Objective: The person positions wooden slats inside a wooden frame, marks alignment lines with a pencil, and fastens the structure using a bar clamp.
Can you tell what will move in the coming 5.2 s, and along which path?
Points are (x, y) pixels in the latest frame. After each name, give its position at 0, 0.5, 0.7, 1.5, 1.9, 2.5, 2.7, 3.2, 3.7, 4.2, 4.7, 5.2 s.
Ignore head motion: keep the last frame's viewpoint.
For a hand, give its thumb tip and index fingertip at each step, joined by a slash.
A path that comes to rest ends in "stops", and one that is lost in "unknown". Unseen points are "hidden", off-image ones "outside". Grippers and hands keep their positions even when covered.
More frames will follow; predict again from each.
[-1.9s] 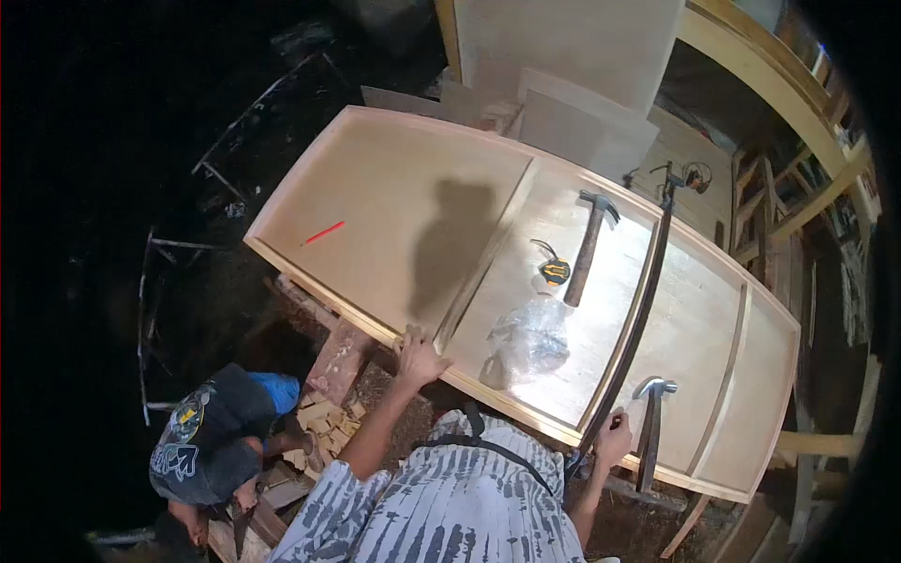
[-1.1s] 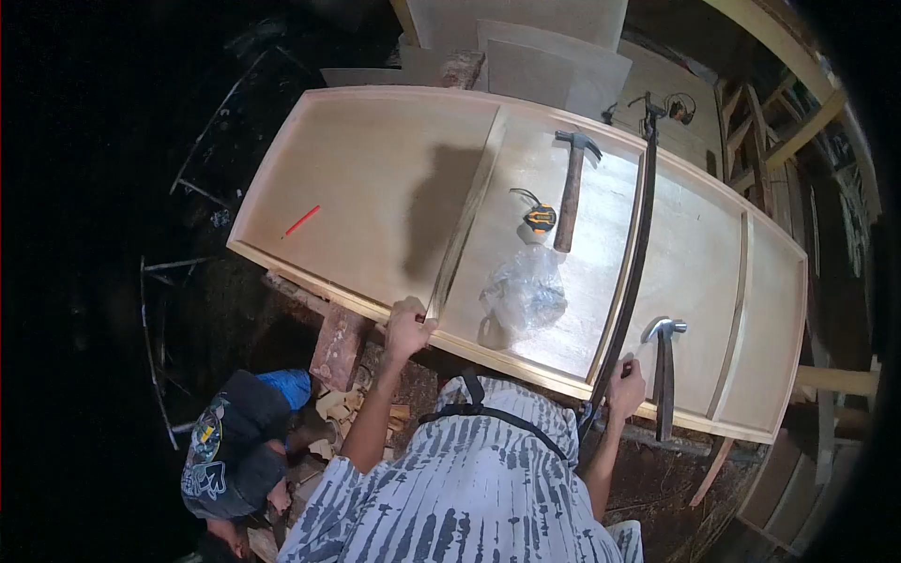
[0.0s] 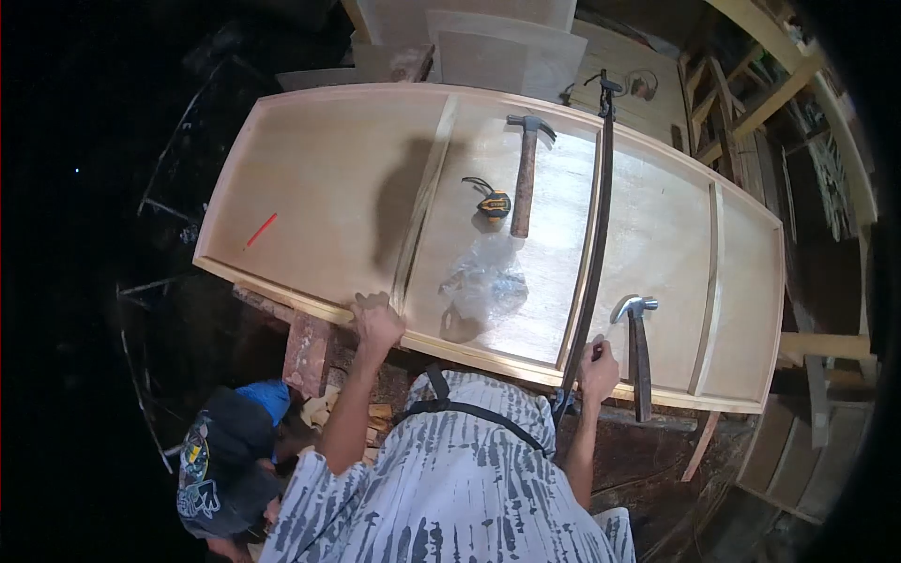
left hand: (400, 314)/(385, 303) (395, 323)/(390, 316) (394, 322)/(390, 316) (396, 323)/(384, 313) (398, 320)/(380, 314) (384, 301)/(382, 305) (384, 302)/(383, 306) (384, 303)/(385, 308) (410, 307)/(389, 296) (580, 342)/(576, 344) (567, 351)/(560, 349) (568, 358)/(561, 351)

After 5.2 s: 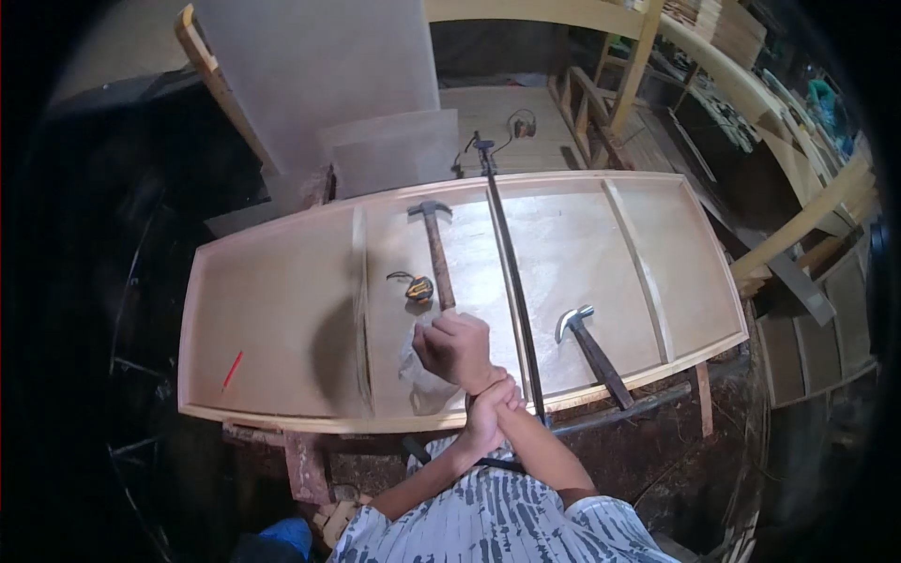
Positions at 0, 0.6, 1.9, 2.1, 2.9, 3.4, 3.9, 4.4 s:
left hand: (510, 382)/(502, 379) (516, 380)/(513, 377) (451, 372)/(433, 382) (431, 489)/(435, 463) (434, 429)/(453, 425) (473, 397)/(462, 398) (493, 391)/(478, 391) (377, 382)/(359, 374)
right hand: (419, 333)/(433, 345) (426, 327)/(433, 321) (458, 327)/(459, 330) (449, 368)/(416, 364) (442, 346)/(460, 361) (464, 328)/(474, 351) (465, 329)/(474, 352) (503, 319)/(508, 330)

